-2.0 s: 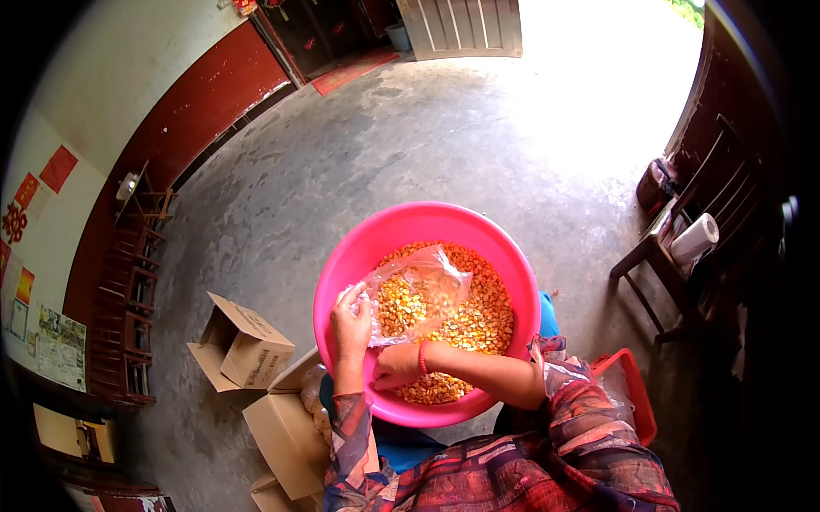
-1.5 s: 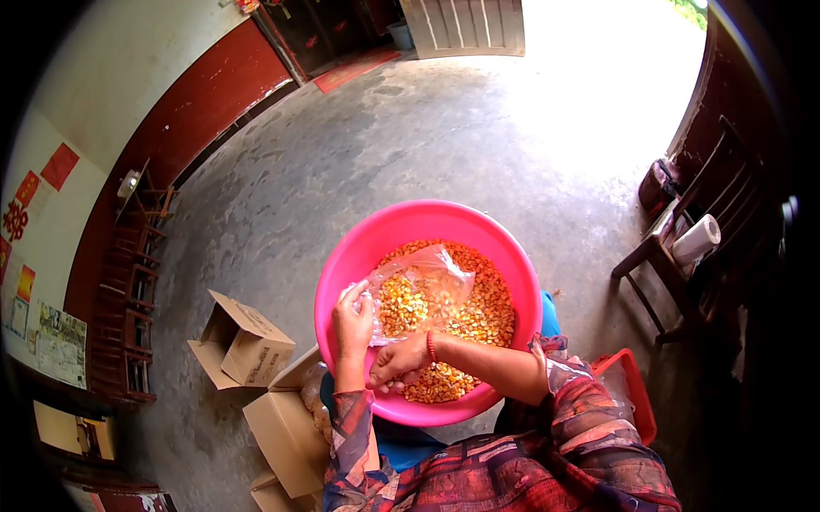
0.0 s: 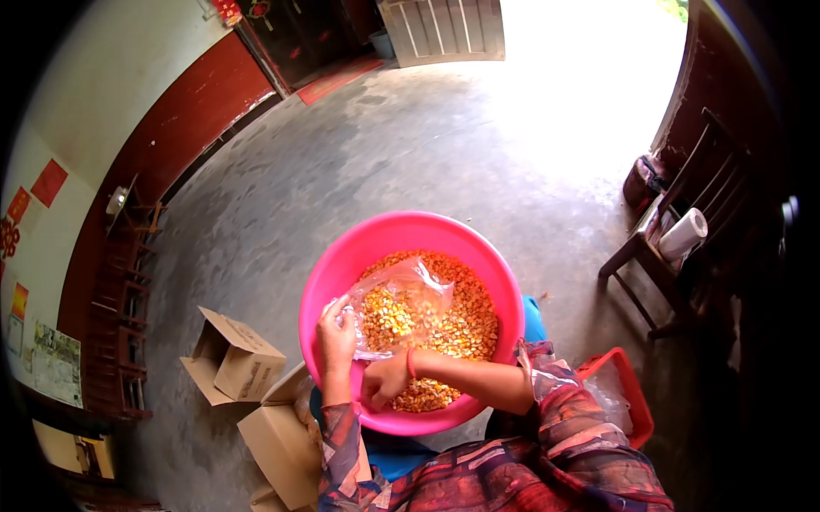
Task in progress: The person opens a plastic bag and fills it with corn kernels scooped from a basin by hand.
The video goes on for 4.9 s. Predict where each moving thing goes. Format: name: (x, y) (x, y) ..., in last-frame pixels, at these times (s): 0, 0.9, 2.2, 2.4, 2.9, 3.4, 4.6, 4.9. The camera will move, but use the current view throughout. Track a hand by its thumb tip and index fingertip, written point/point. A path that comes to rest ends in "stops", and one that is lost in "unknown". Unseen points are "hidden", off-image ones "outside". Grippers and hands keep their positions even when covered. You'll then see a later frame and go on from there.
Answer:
right hand: (377, 408)/(376, 408) (377, 397)/(381, 390) (354, 357)/(368, 372) (353, 359)/(367, 373) (360, 301)/(356, 308) (369, 387)/(376, 393) (372, 391)/(367, 387) (361, 393)/(352, 389)

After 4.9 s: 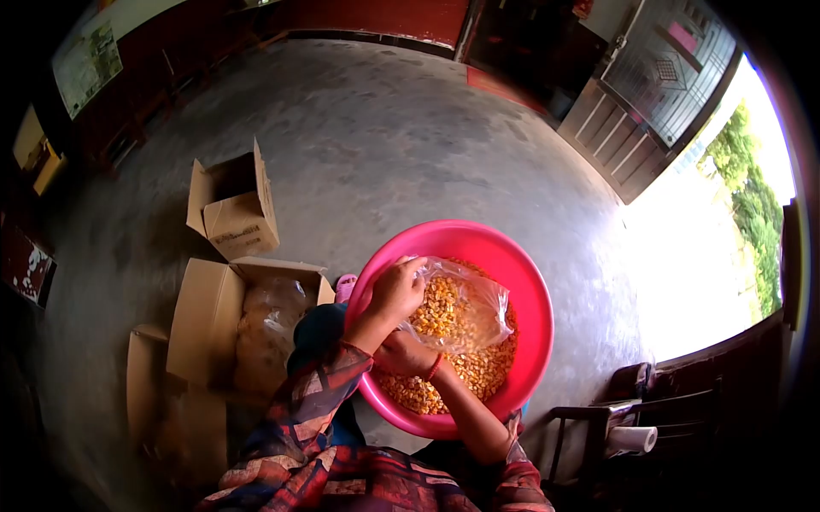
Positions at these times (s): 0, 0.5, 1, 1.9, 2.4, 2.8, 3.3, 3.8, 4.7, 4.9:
clear plastic bag: (456, 305) (453, 297) (450, 300) (446, 304) (440, 297) (454, 299) (465, 308) stops
left hand: (419, 276)/(423, 260) (419, 276)/(423, 260) (421, 278)/(423, 262) (417, 268)/(426, 246) (411, 255)/(425, 240) (409, 274)/(426, 267) (424, 298)/(434, 261) (413, 298)/(415, 258) (407, 291)/(416, 277) (409, 288)/(414, 273)
right hand: (369, 351)/(362, 340) (453, 293)/(449, 317) (464, 286)/(446, 282) (470, 314)/(467, 303) (504, 326)/(495, 324) (441, 358)/(432, 352) (385, 376)/(388, 368) (400, 357)/(399, 352) (441, 292)/(430, 300) (435, 274)/(425, 269)

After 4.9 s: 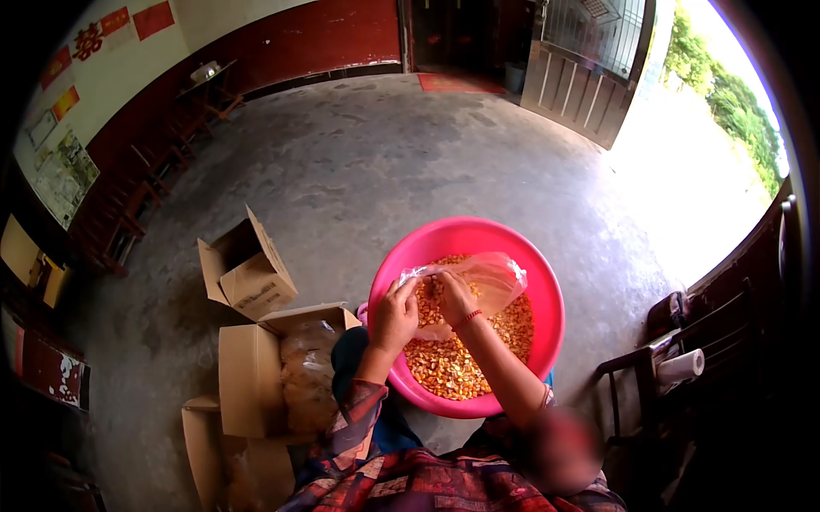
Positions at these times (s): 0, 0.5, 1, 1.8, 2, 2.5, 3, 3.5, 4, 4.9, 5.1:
right hand: (433, 274)/(423, 273) (432, 304)/(422, 309) (411, 364)/(410, 359) (406, 364)/(410, 364) (413, 347)/(409, 339) (434, 312)/(427, 323) (442, 268)/(431, 268) (417, 367)/(414, 367) (414, 371)/(407, 362) (422, 340)/(416, 350) (442, 292)/(432, 302)

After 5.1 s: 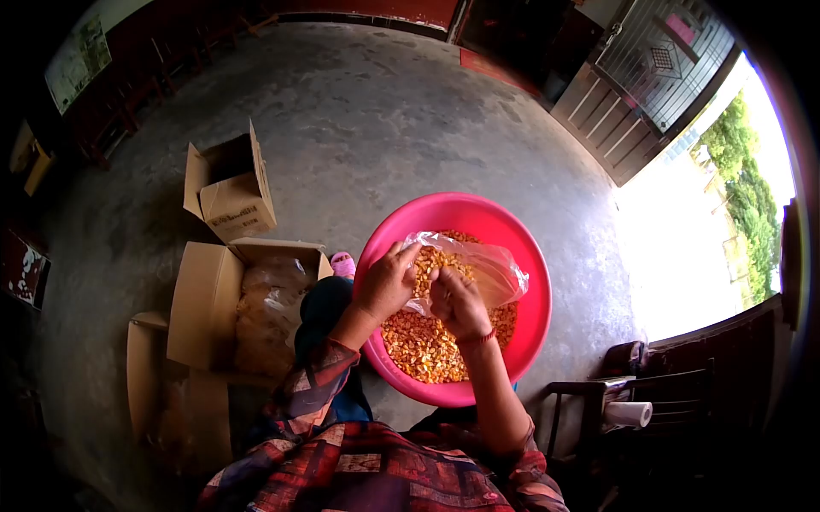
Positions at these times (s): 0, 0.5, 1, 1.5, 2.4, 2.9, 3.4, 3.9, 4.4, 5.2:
clear plastic bag: (464, 270) (454, 263) (440, 278) (459, 270) stops
right hand: (445, 268)/(432, 275) (475, 234)/(466, 230) (432, 298)/(435, 298) (523, 274)/(500, 265) (391, 351)/(390, 344) (427, 306)/(424, 319) (464, 253)/(454, 275) (456, 248)/(442, 255) (389, 347)/(385, 335) (451, 300)/(444, 306)

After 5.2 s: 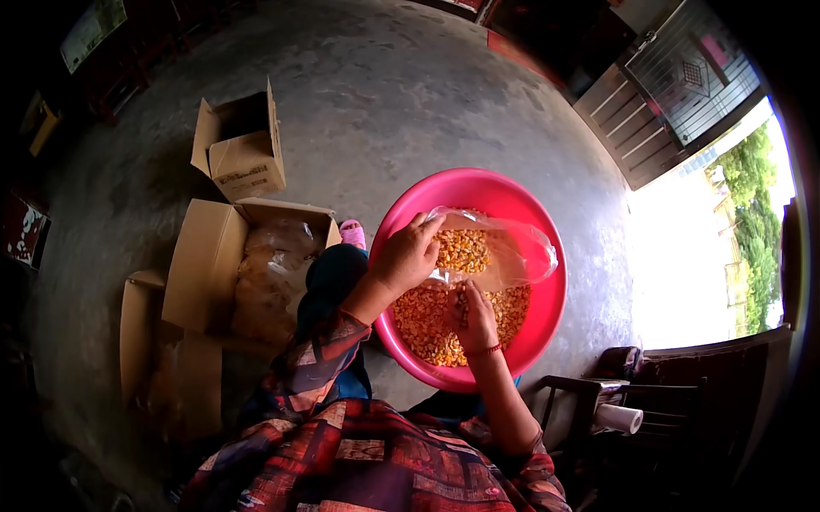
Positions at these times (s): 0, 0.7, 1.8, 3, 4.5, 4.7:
right hand: (469, 281)/(461, 286) (502, 220)/(493, 224) (401, 321)/(396, 307) (465, 282)/(455, 288) (406, 325)/(400, 312) (407, 339)/(404, 325)

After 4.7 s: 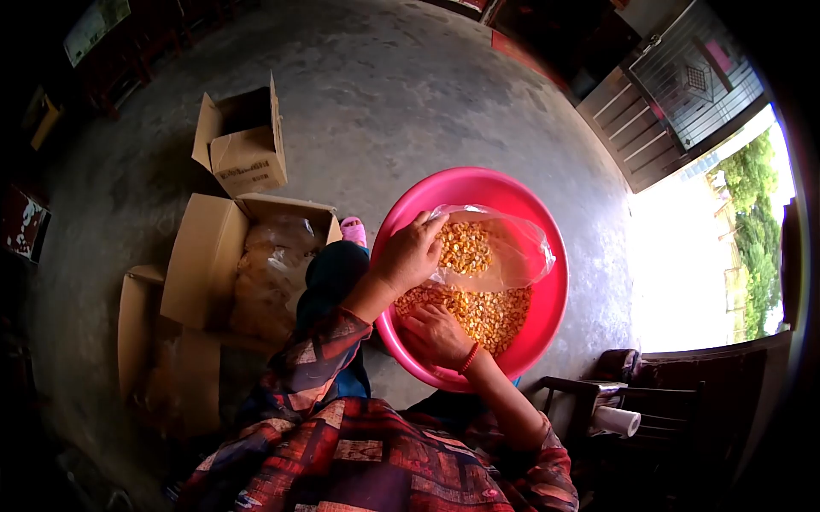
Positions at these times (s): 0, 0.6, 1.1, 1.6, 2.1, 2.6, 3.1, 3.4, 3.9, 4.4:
right hand: (407, 338)/(405, 323) (432, 311)/(433, 308) (457, 290)/(449, 296) (459, 289)/(452, 299) (510, 220)/(504, 214) (446, 301)/(436, 305) (407, 334)/(400, 318) (413, 344)/(410, 334) (481, 285)/(471, 290) (473, 282)/(463, 291)

